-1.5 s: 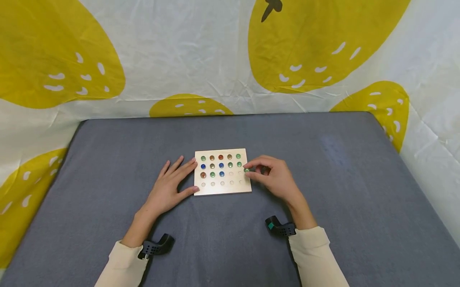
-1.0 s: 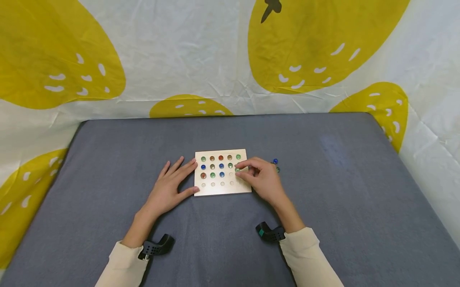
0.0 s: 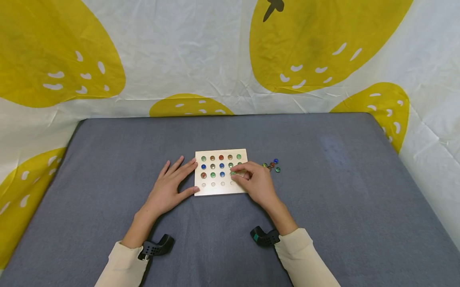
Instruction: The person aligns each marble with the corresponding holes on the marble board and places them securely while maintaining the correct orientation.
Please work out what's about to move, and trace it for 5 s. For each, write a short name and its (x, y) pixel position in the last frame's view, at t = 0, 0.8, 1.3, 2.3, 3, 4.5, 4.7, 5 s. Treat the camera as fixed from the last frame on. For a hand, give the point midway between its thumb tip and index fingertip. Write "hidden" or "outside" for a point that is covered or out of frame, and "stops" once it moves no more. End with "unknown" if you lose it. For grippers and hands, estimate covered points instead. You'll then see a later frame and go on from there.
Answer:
right hand: (236, 174) (235, 175) (235, 175) (236, 175) (258, 163) (263, 172) stops

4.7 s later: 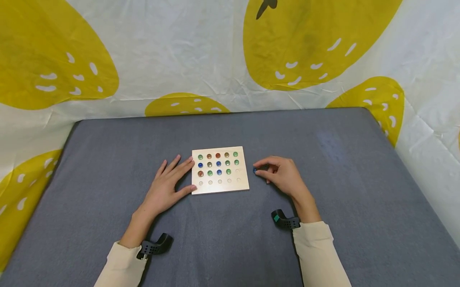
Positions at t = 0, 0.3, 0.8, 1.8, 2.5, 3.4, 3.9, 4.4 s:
light blue glass marble: (255, 170) (255, 171) (252, 172) (243, 168) (237, 170) stops
right hand: (260, 170) (259, 172) (256, 174) (245, 170) (240, 172) (241, 171) (262, 160) (273, 166)

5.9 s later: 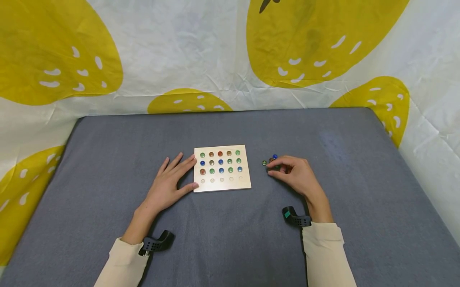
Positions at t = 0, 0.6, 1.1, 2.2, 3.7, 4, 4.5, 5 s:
dark olive glass marble: (269, 169) (268, 170) (267, 170) (260, 168) (222, 172) (213, 171) (200, 180) (201, 182)
right hand: (273, 171) (272, 172) (271, 172) (263, 170) (226, 173) (215, 173) (202, 182) (204, 184)

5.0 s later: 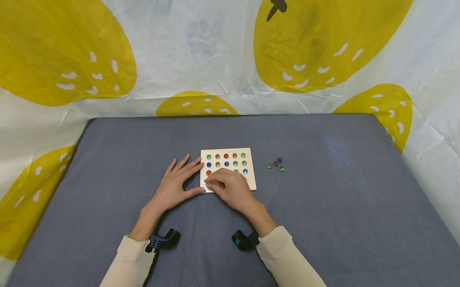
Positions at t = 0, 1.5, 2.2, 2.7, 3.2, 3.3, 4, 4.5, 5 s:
right hand: (210, 185) (211, 184) (212, 184) (220, 174) (237, 165) (240, 165) (265, 162) (283, 159) (288, 167)

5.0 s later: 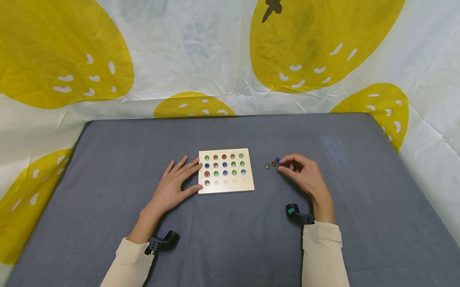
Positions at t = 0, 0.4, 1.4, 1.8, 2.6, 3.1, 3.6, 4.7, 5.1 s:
green glass marble: (279, 169) (279, 168) (280, 166) (280, 164) (272, 161) (263, 161) (252, 163) (229, 177) (222, 180)
right hand: (285, 166) (283, 169) (283, 168) (284, 166) (275, 162) (266, 162) (255, 164) (231, 179) (224, 182)

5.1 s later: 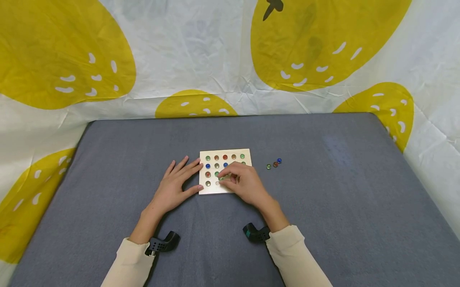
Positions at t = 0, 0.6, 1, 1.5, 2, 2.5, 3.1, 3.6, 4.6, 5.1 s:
right hand: (223, 181) (219, 183) (219, 184) (219, 185) (222, 182) (238, 171) (267, 157) (284, 154) (284, 160) (284, 161)

